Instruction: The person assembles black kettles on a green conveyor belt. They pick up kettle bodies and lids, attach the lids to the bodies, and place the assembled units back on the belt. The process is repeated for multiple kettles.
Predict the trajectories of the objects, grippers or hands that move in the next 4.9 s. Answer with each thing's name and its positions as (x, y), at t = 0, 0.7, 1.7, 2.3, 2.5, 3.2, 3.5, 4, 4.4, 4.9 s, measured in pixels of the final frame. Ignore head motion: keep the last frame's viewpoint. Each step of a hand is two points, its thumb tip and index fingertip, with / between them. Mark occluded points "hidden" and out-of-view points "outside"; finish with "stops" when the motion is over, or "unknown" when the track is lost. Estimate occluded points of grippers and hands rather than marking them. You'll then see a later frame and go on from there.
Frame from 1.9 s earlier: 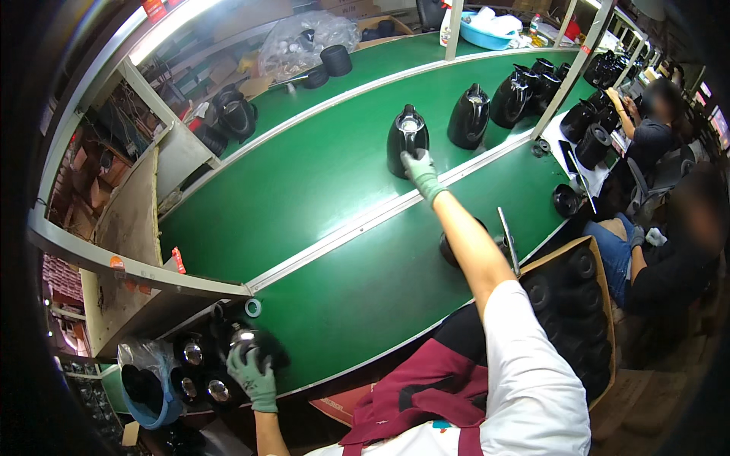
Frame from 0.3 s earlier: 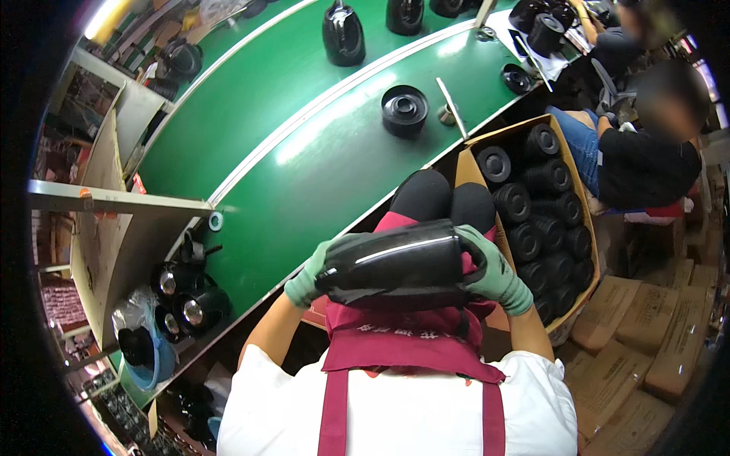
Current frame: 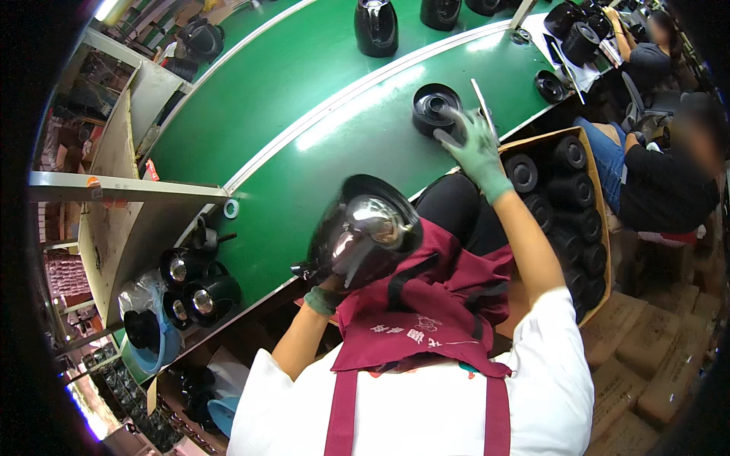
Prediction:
black kettle: (359, 234) (323, 242) (391, 260) (445, 248) (469, 250) (475, 266) (471, 274) (411, 280) (406, 266) (435, 267)
round black lid: (437, 107) (395, 175) (465, 252) hidden hidden hidden hidden (481, 275) (483, 263) hidden
left hand: (355, 241)/(370, 226) (327, 252)/(339, 229) (343, 267)/(357, 250) (379, 269)/(382, 240) (399, 289)/(400, 258) (408, 291)/(402, 261) (399, 295)/(396, 274) (380, 283)/(379, 254) (361, 264)/(369, 246) (408, 268)/(404, 225)
right hand: (445, 143)/(446, 122) (400, 168)/(413, 135) (469, 277)/(466, 216) (503, 236)/(499, 221) (507, 227)/(505, 211) (536, 241)/(534, 222) (536, 242)/(535, 219) (479, 274)/(474, 225) (485, 270)/(479, 222) (470, 266)/(470, 232)

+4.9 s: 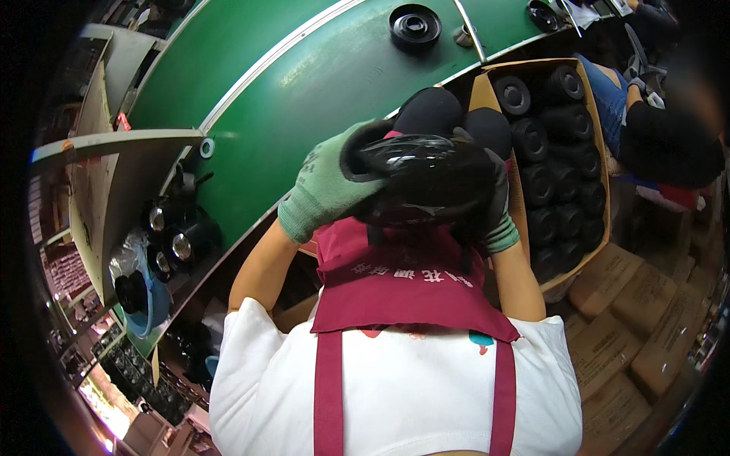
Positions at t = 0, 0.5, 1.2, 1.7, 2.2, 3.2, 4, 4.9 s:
black kettle: (420, 180) (467, 202) (494, 158) (450, 181) (461, 201) stops
round black lid: hidden hidden (521, 130) (457, 165) (467, 176) stops
metal T-handle wrench: (468, 32) (468, 32) (468, 32) (468, 33) (481, 56) (476, 130) (463, 145) (483, 165)
left hand: (385, 175)/(380, 129) (447, 247)/(457, 212) (416, 213)/(416, 162) (468, 211)/(470, 177) (438, 144)/(438, 107) (470, 154)/(459, 126) (460, 155)/(443, 140) (479, 124)/(515, 102)
right hand: (459, 177)/(457, 142) (464, 200)/(459, 166) (512, 152)/(512, 113) (466, 65)/(494, 54) (496, 82)/(493, 73) (471, 137)/(467, 108) (462, 122)/(462, 120) (529, 159)/(520, 137)

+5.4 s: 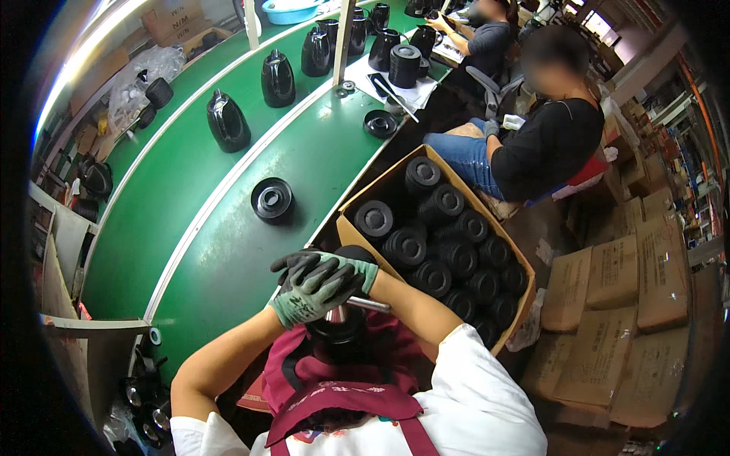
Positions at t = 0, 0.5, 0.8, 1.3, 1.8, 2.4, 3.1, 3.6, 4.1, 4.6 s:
black kettle: (336, 344) (336, 344) (336, 344) (336, 344) (336, 344) (336, 344) (336, 344) (337, 334) (330, 362) (318, 351)
round black lid: (335, 324) (335, 324) (335, 324) (335, 324) (335, 324) (335, 324) (335, 324) (339, 318) (338, 370) (320, 347)
metal T-handle wrench: (340, 306) (345, 303) (335, 298) (331, 300) (336, 320) (327, 320) (335, 285) (316, 214) (311, 205) (307, 195)
left hand: (334, 291)/(348, 278) (336, 296)/(341, 261) (333, 292)/(341, 271) (322, 327)/(348, 291) (336, 333)/(364, 320) (349, 320)/(366, 321) (344, 276)/(355, 253) (350, 360)/(335, 309) (325, 392)/(336, 379) (310, 371)/(307, 352)
right hand: (330, 277)/(321, 276) (336, 271)/(325, 268) (374, 290)/(368, 283) (361, 325)/(381, 330) (359, 345)/(375, 349) (344, 357)/(341, 363) (366, 298)/(358, 309) (304, 192)/(306, 207) (339, 353)/(322, 319) (342, 309)/(321, 290)

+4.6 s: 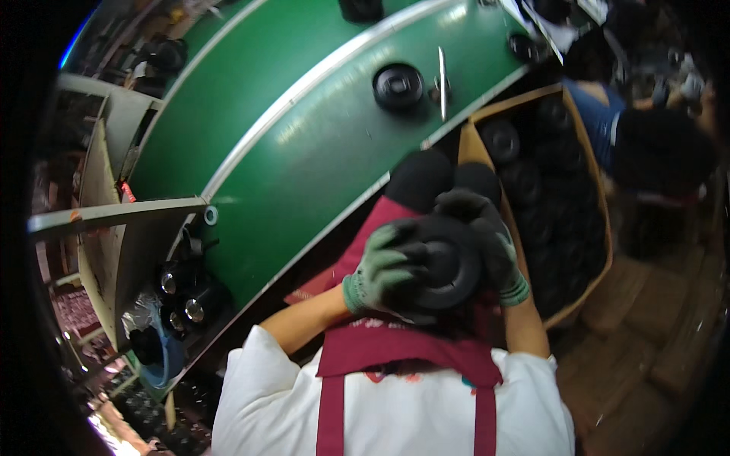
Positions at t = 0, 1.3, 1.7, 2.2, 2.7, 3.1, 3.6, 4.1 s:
black kettle: (436, 268) (313, 23) stops
black kettle: (204, 304) (208, 304) (270, 244) (378, 235) (394, 253) (348, 254) (323, 243) (290, 245)
round black lid: (398, 87) (398, 87) (398, 87) (398, 87) (398, 87) (398, 87) (394, 95) (350, 171)
left hand: (408, 287)/(415, 265) (231, 304)/(214, 299) (291, 290)/(281, 273) (345, 269)/(344, 238) (344, 277)/(345, 237) (330, 255)/(345, 234) (322, 265)/(327, 242) (281, 265)/(300, 235)
right hand: (477, 226)/(453, 197) (345, 128)/(339, 117) (331, 253)/(306, 247) (442, 275)/(447, 245) (454, 259)/(439, 211) (395, 256)/(375, 207) (399, 117)/(396, 99) (356, 176)/(355, 137)

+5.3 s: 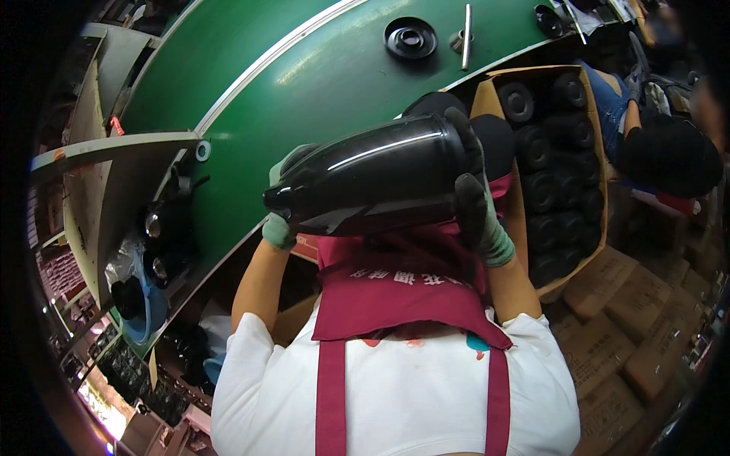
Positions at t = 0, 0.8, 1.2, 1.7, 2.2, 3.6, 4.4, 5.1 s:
black kettle: (367, 177) (396, 199) (405, 183) (398, 189) (408, 188) (470, 202) (460, 195) (467, 189)
round black lid: (459, 160) (465, 201) (486, 182) (488, 186) (501, 188) hidden (471, 163) (474, 160)
metal T-handle wrench: (464, 39) (464, 39) (464, 39) (464, 39) (464, 39) (464, 39) (464, 39) (477, 95)
left hand: (321, 178)/(318, 145) (339, 173)/(352, 164) (342, 164)/(352, 149) (338, 173)/(349, 151) (367, 179)/(371, 146) (457, 260)/(452, 210) (474, 220)/(483, 157) (476, 205)/(477, 172)
right hand: (454, 183)/(447, 135) (494, 207)/(472, 134) (478, 197)/(478, 154) (474, 207)/(479, 140) (489, 191)/(486, 137) (443, 203)/(453, 165) (502, 135)/(498, 110) (500, 112)/(489, 108)

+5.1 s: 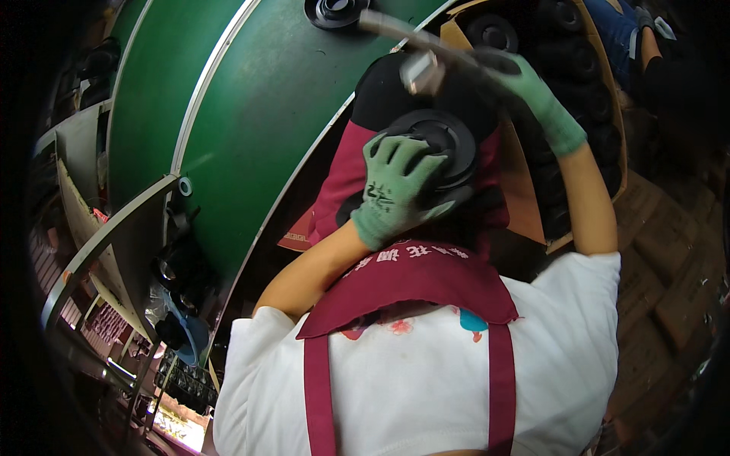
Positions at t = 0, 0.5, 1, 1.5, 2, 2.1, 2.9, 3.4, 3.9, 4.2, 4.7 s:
black kettle: (431, 182) (435, 218) stops
round black lid: (432, 148) (442, 191) stops
metal T-handle wrench: (427, 57) (454, 128) (431, 142) (428, 151) (394, 140) (365, 149) (399, 149) (425, 163) (413, 188) (408, 195) (464, 44)
left hand: (450, 193)/(441, 160) (446, 133)/(430, 111) (428, 131)/(421, 110) (440, 49)/(431, 4) (429, 152)/(416, 153) (422, 139)/(408, 145) (381, 156)/(392, 117) (388, 162)/(415, 129) (393, 177)/(424, 158) (406, 173)/(431, 167) (377, 143)/(359, 82)
right hand: (464, 69)/(454, 62) (480, 137)/(460, 110) (495, 115)/(467, 104) (450, 122)/(445, 86) (356, 85)/(351, 71) (351, 88)/(343, 71) (393, 98)/(409, 103) (445, 161)/(448, 162) (427, 205)/(443, 210) (410, 211)/(426, 221) (455, 64)/(455, 76)

